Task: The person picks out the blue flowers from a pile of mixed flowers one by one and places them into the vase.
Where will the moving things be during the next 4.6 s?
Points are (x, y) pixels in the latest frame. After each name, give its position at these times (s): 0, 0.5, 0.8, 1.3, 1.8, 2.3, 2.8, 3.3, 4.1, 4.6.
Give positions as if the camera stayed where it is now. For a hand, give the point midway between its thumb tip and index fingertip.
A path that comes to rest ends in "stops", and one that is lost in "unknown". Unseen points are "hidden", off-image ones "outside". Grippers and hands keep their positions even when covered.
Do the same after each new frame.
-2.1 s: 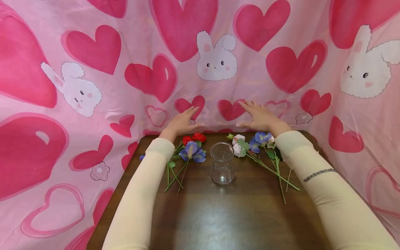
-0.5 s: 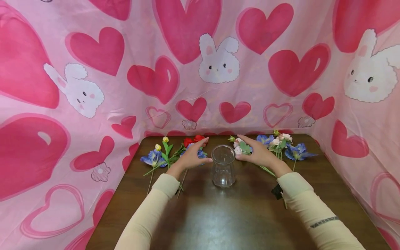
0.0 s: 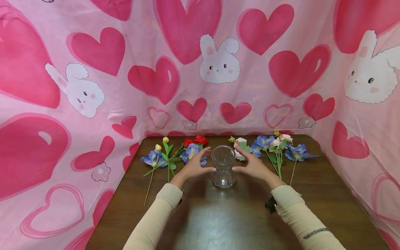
left hand: (214, 159) (214, 165) (212, 168) (207, 170) (198, 171) (188, 176) (182, 185) (182, 191) stops
right hand: (234, 158) (230, 161) (227, 162) stops

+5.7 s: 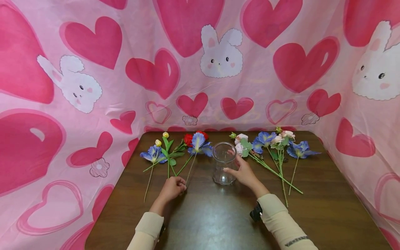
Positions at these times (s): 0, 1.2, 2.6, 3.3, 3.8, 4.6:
blue iris flower: (199, 144) (199, 128) (216, 105) (225, 104) (230, 104) (232, 107)
left hand: (185, 189) (190, 175) (207, 158) (214, 158) (217, 159) (218, 162)
right hand: (226, 161) (227, 161) (231, 154) (224, 133) (226, 125) (226, 127)

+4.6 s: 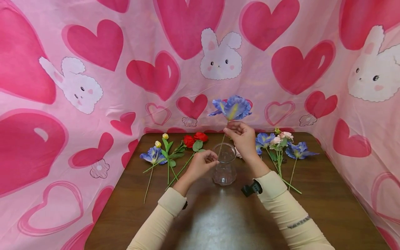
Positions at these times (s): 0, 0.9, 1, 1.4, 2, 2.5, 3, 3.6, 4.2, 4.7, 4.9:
blue iris flower: (232, 108) (239, 101) (240, 99) (241, 95) (233, 99) (225, 106) (219, 113) (214, 122) (209, 133) (207, 136) (206, 137)
left hand: (218, 162) (213, 156) (213, 155) (216, 157) (223, 162) stops
right hand: (226, 127) (234, 119) (234, 118) (236, 115) (231, 117) (226, 124) (221, 128) (219, 136) (217, 144) (215, 147) (214, 148)

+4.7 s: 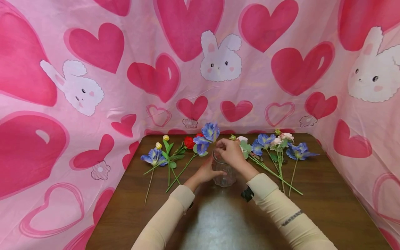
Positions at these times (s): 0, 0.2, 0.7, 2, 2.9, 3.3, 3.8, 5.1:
blue iris flower: (207, 138) (206, 138) (205, 141) (204, 145) (206, 148) stops
right hand: (215, 149) (215, 149) (215, 152) (215, 154) (216, 154) (218, 152) (224, 144) (230, 159)

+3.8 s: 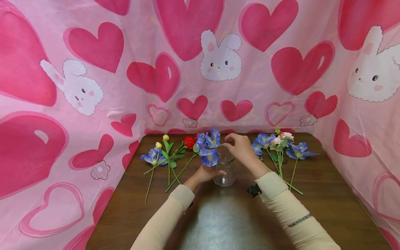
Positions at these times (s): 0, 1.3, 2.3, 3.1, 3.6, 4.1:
left hand: (224, 164) (223, 165) (223, 165) (223, 164) (217, 165) (195, 161)
right hand: (224, 143) (230, 159) stops

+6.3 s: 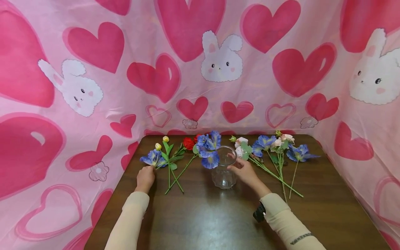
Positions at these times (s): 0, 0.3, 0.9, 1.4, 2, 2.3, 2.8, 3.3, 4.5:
left hand: (151, 173) (152, 173) (163, 175) (166, 178) (166, 179) (161, 175) (149, 181) (147, 193) (146, 197)

